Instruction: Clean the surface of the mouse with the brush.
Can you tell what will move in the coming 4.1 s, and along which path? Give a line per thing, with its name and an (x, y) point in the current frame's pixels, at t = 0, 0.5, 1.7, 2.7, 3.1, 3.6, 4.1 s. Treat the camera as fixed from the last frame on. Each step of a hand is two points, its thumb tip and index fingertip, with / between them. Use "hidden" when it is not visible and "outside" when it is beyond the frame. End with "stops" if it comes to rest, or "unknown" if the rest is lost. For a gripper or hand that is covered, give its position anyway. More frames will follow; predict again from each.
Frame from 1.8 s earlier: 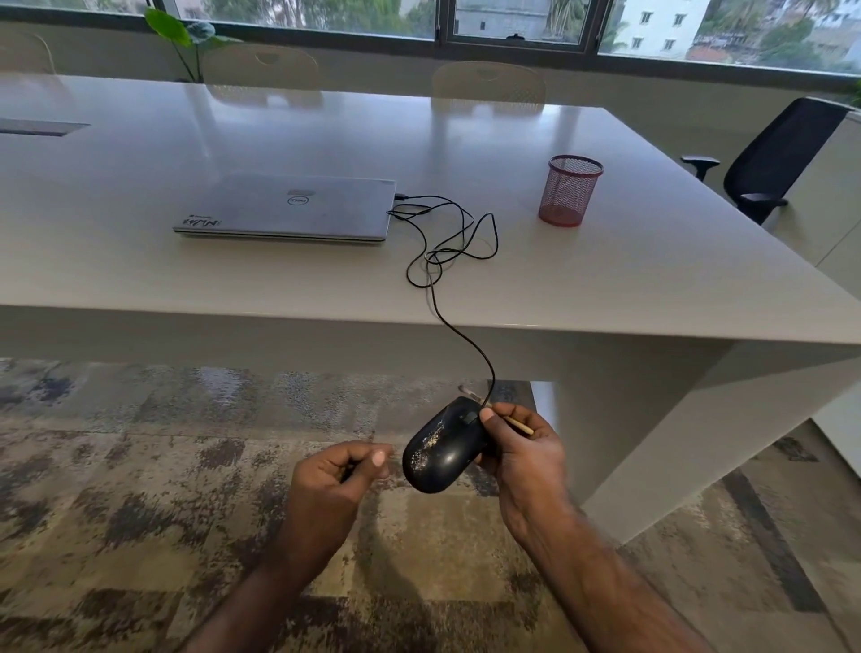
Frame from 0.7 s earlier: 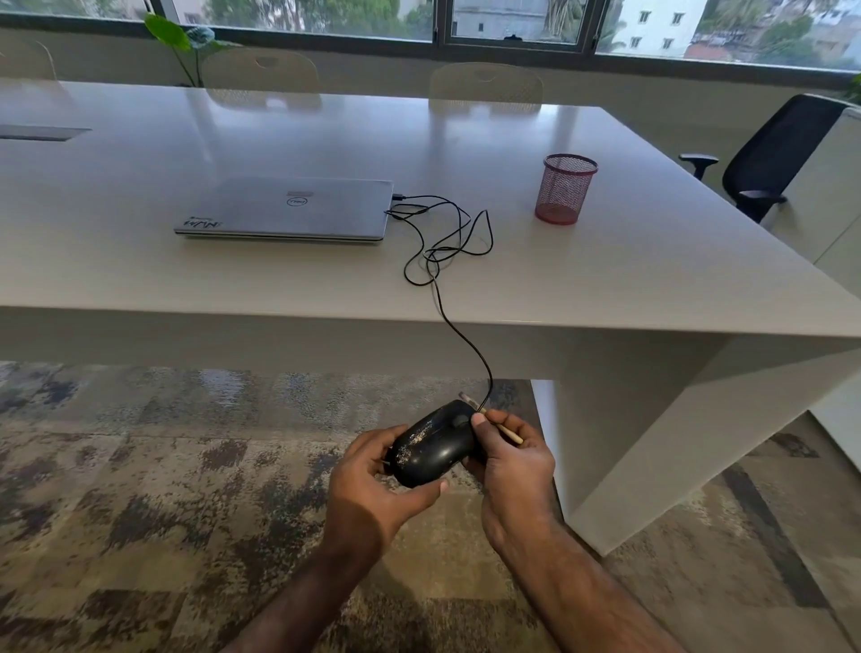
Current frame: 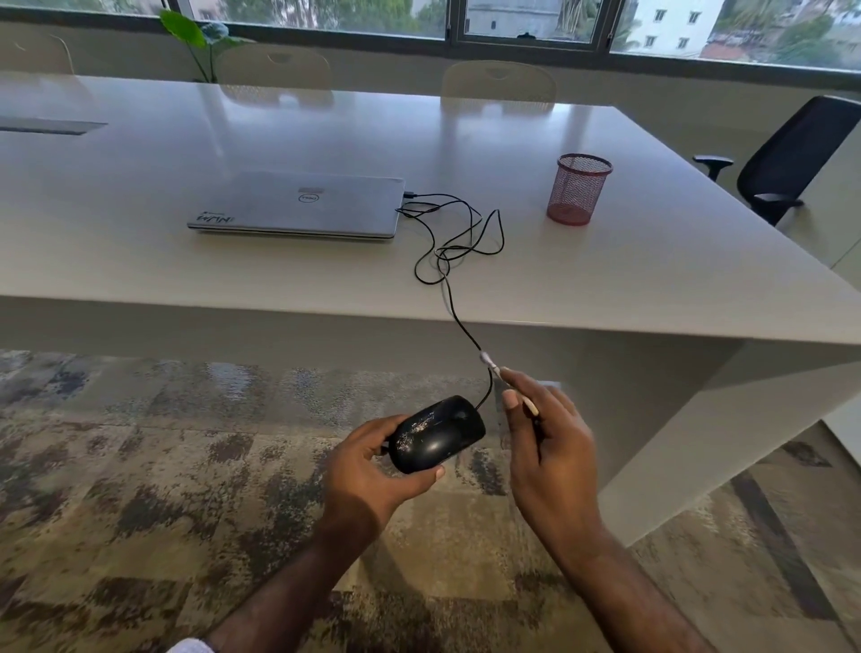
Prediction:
small wooden-handled brush: (510, 384) (439, 433) (434, 445) (438, 419) (434, 441) (455, 422) (478, 423)
left hand: (444, 477)/(425, 421) (446, 463)/(431, 418) (451, 460)/(430, 413) (448, 464)/(430, 413) (450, 466)/(435, 417) (442, 472)/(425, 421) (443, 473)/(423, 418)
right hand: (512, 391)/(503, 369) (446, 411)/(438, 428) (439, 425)/(433, 438) (442, 404)/(437, 418) (436, 417)/(434, 439) (467, 401)/(456, 419) (493, 404)/(479, 419)

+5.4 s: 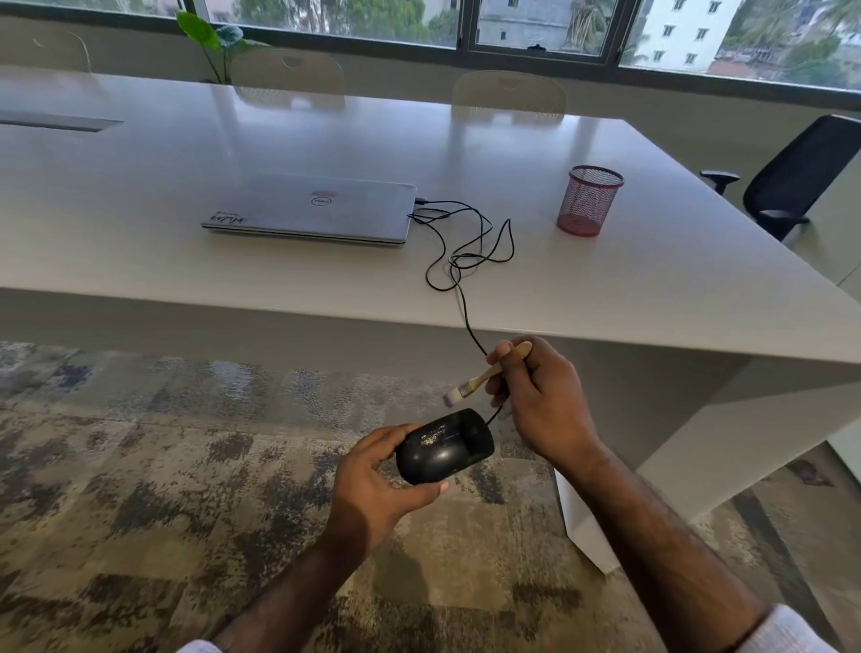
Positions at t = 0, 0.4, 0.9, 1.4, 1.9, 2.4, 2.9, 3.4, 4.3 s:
small wooden-handled brush: (487, 374) (481, 381) (492, 383) (497, 385) (495, 393) (485, 399) (467, 409) (458, 401) (469, 394)
right hand: (502, 340)/(490, 361) (496, 351)/(484, 369) (511, 351)/(495, 369) (511, 346)/(497, 370) (506, 342)/(495, 371) (495, 346)/(485, 378) (478, 361)/(468, 390) (470, 362)/(459, 388) (465, 377)/(462, 386)

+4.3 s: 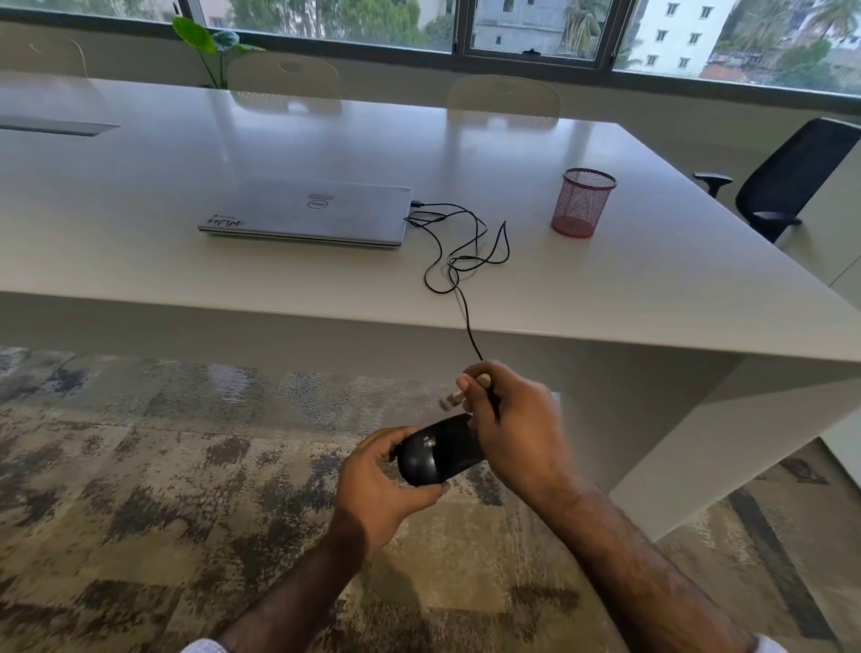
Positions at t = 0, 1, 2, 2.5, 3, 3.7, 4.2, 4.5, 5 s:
small wooden-handled brush: (464, 393) (462, 393) (460, 402) (469, 414) (481, 411) (485, 392) (487, 399) (485, 399) (495, 411)
right hand: (461, 376)/(458, 385) (470, 368)/(467, 386) (471, 365)/(465, 385) (470, 377)/(469, 395) (482, 371)/(477, 393) (486, 372)/(485, 383) (489, 381)/(486, 387) (485, 377)/(486, 387) (491, 390)/(497, 396)

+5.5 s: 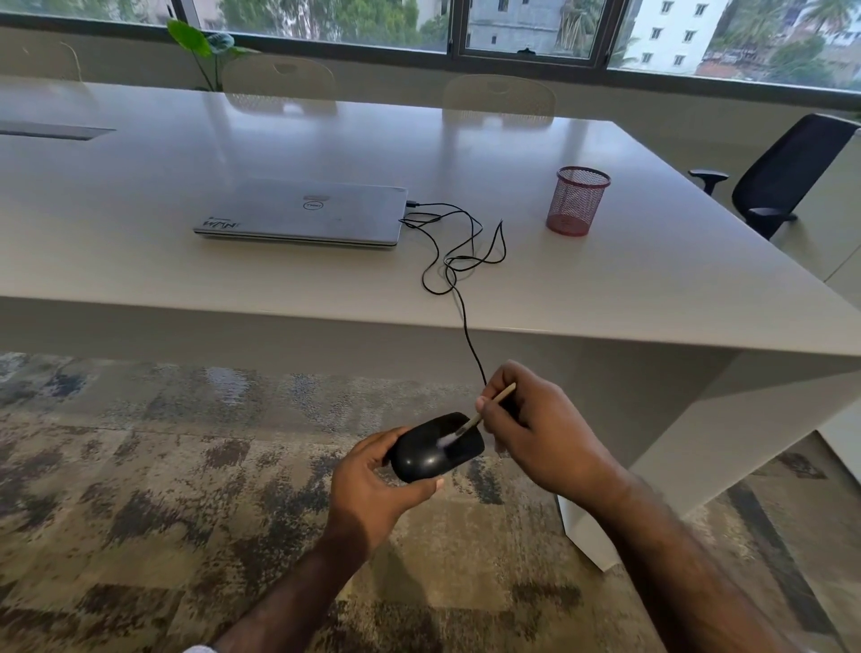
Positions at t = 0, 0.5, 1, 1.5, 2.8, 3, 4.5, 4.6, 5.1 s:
black wired mouse: (436, 447) (431, 441) (432, 441) (431, 444) (434, 457) (430, 455) (422, 391) (424, 381) (452, 345)
small wooden-handled brush: (478, 416) (468, 429) (501, 401) (513, 398) (492, 386) (497, 377) (498, 379) (492, 370) (507, 338)
left hand: (440, 486)/(420, 433) (439, 472)/(427, 435) (439, 475)/(423, 431) (436, 483)/(414, 428) (432, 502)/(417, 439) (432, 498)/(414, 435) (443, 425)/(409, 388) (450, 413)/(415, 380) (485, 375)/(440, 338)
right hand: (478, 399)/(484, 407) (476, 410)/(473, 418) (502, 386)/(503, 395) (513, 386)/(513, 399) (498, 353)/(497, 364) (505, 349)/(503, 360) (507, 386)/(486, 381) (503, 381)/(482, 373) (508, 353)/(493, 342)

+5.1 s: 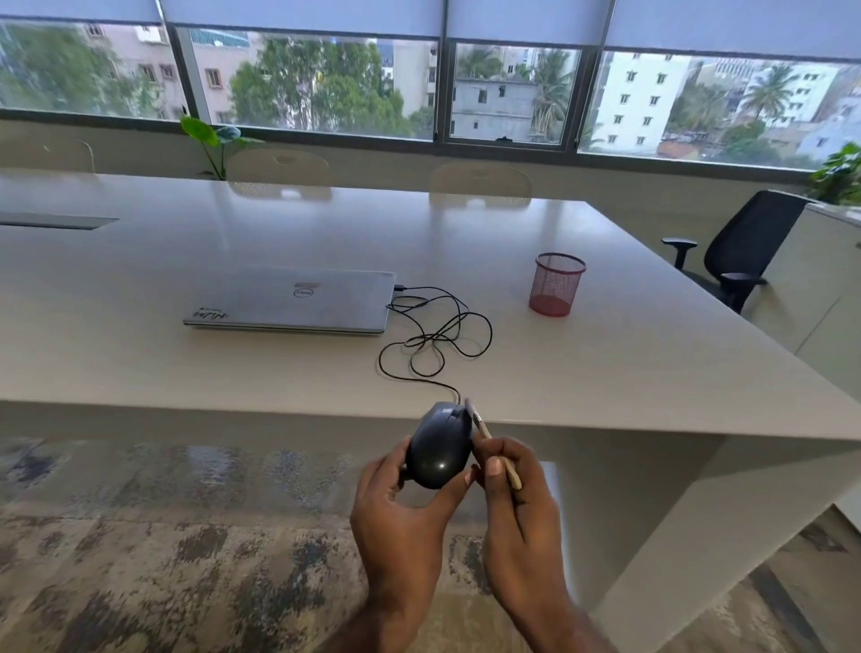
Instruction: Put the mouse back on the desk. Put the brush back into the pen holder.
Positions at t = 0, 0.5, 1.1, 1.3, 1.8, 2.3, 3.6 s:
black wired mouse: (439, 444) (477, 406) (498, 351) (499, 343) stops
small wooden-handled brush: (492, 443) (522, 396) (527, 336) (528, 326) (522, 322) (567, 278) (562, 269)
left hand: (472, 479)/(426, 439) (471, 436)/(455, 397) (504, 361)/(491, 347) (502, 350)/(489, 337) (495, 350)/(483, 337) (465, 348)/(436, 323) (469, 358)/(433, 322)
right hand: (494, 459)/(478, 447) (514, 410)/(512, 398) (501, 360)/(520, 335) (503, 353)/(520, 324) (501, 348)/(515, 322) (572, 272)/(559, 285) (569, 257)/(562, 257)

